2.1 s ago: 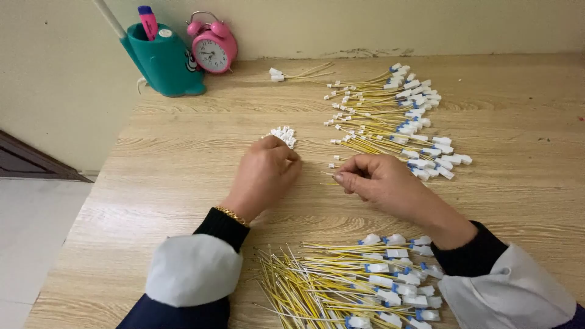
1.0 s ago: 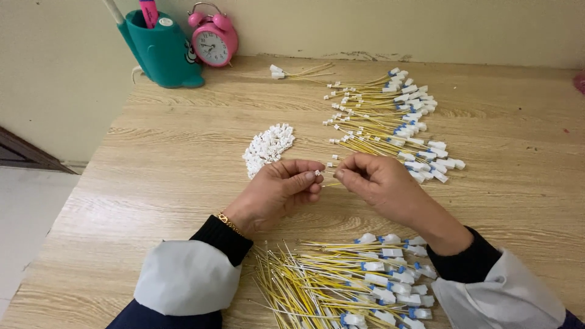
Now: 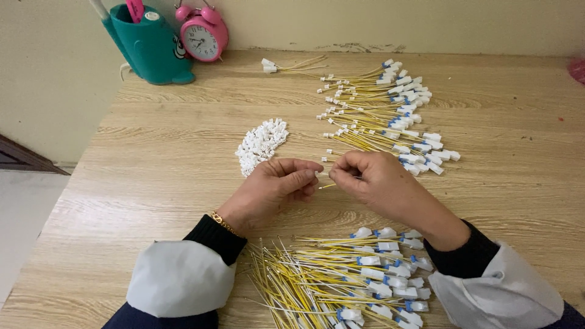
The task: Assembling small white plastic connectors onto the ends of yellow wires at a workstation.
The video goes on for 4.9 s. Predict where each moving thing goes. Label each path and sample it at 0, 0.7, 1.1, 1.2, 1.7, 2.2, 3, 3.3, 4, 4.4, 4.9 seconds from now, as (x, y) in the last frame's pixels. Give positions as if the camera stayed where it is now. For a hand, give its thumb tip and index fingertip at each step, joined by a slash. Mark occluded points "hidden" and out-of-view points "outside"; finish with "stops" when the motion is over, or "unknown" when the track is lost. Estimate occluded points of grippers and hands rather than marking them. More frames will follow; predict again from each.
left hand: (314, 173)/(319, 170) (315, 177)/(318, 172) (313, 175)/(318, 168) (315, 175)/(318, 160) (317, 179)/(318, 160) (308, 168)/(309, 154) stops
right hand: (335, 175)/(333, 183) (331, 179)/(334, 183) (330, 179)/(333, 183) (329, 180)/(334, 185) (330, 178)/(330, 184) (322, 177)/(318, 180) (331, 169)/(337, 177) (334, 169)/(337, 179) (334, 166)/(338, 177) (333, 171)/(338, 177) (335, 172)/(341, 177)

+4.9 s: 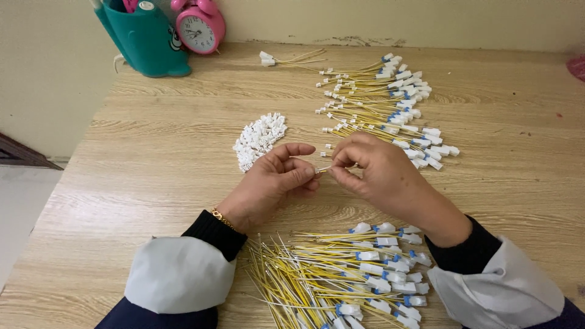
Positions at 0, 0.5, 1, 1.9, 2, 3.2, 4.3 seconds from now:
small white plastic connector: (316, 171) (315, 171) (315, 170) (315, 170) (314, 171) (314, 168) (330, 143)
left hand: (312, 171)/(311, 152) (310, 169)/(312, 152) (310, 169)/(312, 152) (311, 171)/(311, 152) (310, 169)/(311, 151) (312, 169)/(311, 151) (323, 181)/(328, 174)
right hand: (334, 167)/(341, 172) (332, 167)/(338, 174) (334, 165)/(339, 175) (333, 167)/(339, 174) (332, 168)/(339, 177) (328, 168)/(333, 172) (412, 242)/(405, 222)

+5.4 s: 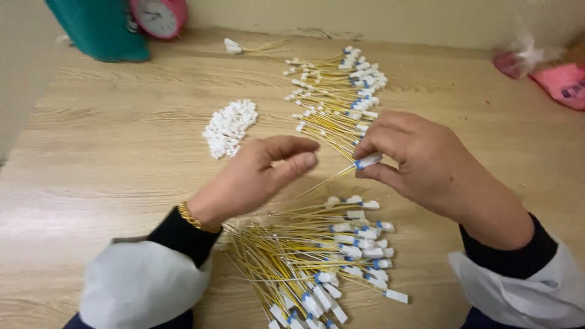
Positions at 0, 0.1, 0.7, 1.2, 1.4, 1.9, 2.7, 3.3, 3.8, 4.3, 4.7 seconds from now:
yellow and white wire pair with plug: (329, 180) (328, 173) (329, 163) (315, 163) (310, 159) (313, 152) (313, 151) (312, 148) stops
left hand: (313, 162)/(321, 151) (318, 167)/(326, 157) (293, 172)/(291, 181) (282, 164)/(284, 163) (282, 164)/(284, 159) (227, 122)/(228, 110) (241, 149)/(240, 149) (283, 150)/(284, 147) (286, 151)/(284, 150) (273, 142)/(280, 136) (274, 140)/(278, 138)
right hand: (359, 172)/(361, 159) (348, 168)/(350, 156) (361, 161)/(367, 150) (315, 165)/(314, 154) (290, 163)/(287, 168) (297, 156)/(296, 160) (294, 155)/(293, 159) (297, 147)/(295, 152) (297, 145)/(296, 145) (298, 144)/(297, 150) (300, 145)/(297, 150)

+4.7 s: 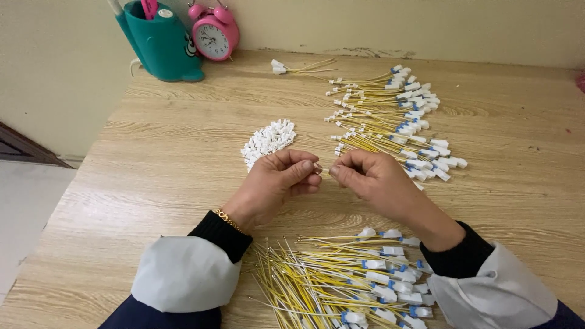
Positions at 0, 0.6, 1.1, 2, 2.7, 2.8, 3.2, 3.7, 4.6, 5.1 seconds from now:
small white plastic connector: (316, 166) (318, 170) (320, 172) (324, 176) (319, 171) (318, 170) (313, 165) (315, 167) (320, 170) (321, 171)
left hand: (311, 163)/(315, 160) (313, 169)/(319, 164) (316, 170)/(316, 154) (320, 174)/(320, 156) (313, 169)/(313, 156) (313, 169)/(313, 155) (308, 164)/(306, 149) (311, 166)/(310, 149) (316, 171)/(313, 151) (317, 169)/(312, 149)
right hand: (337, 170)/(334, 175) (338, 172)/(337, 179) (337, 174)/(339, 182) (333, 176)/(336, 184) (331, 172)/(328, 170) (333, 170)/(330, 170) (324, 179)/(330, 176) (332, 166)/(337, 165) stops

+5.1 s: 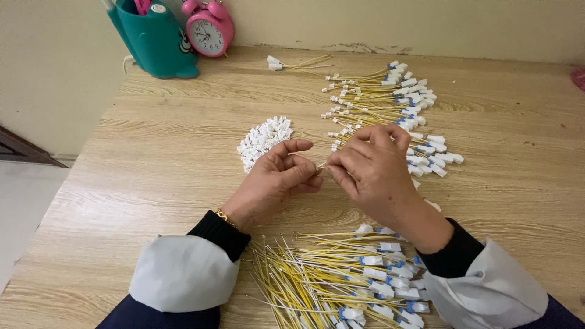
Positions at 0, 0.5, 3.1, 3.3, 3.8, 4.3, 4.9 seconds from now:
small white plastic connector: (318, 168) (316, 169) (325, 132) stops
yellow and white wire pair with plug: (352, 172) (352, 174) (362, 143) stops
yellow and white wire pair with plug: hidden hidden (328, 236) (328, 236) (341, 226) (342, 220) (338, 186)
left hand: (313, 166)/(309, 146) (313, 168)/(310, 148) (311, 319)/(306, 315) (281, 237)/(231, 276) (354, 234)/(345, 225) (348, 224)/(343, 221) (334, 197)/(326, 197)
right hand: (327, 163)/(332, 165) (324, 166)/(328, 169) (376, 214)/(362, 205) (376, 233)/(363, 218) unknown

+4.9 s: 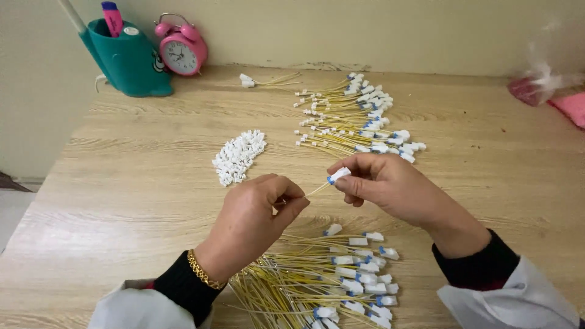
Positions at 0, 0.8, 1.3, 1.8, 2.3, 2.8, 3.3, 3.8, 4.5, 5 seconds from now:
yellow and white wire pair with plug: (311, 193) (324, 182) (315, 190) (318, 186) (320, 187) (318, 187) (318, 183) stops
left hand: (307, 203)/(299, 203) (285, 188)/(286, 199) (302, 192)/(301, 189) (288, 185)/(290, 181) (293, 188)/(292, 182) (297, 188)/(297, 183) (240, 158)/(243, 146) (246, 180)/(246, 174) (286, 174)/(285, 170) (283, 176)/(290, 169)
right hand: (337, 182)/(328, 177) (367, 179)/(360, 167) (305, 192)/(298, 186) (309, 181)/(307, 189) (308, 185)/(304, 190) (307, 185)/(303, 191) (308, 181)/(308, 186) (305, 183)/(304, 190) (307, 183)/(303, 182) (309, 182)/(306, 185)

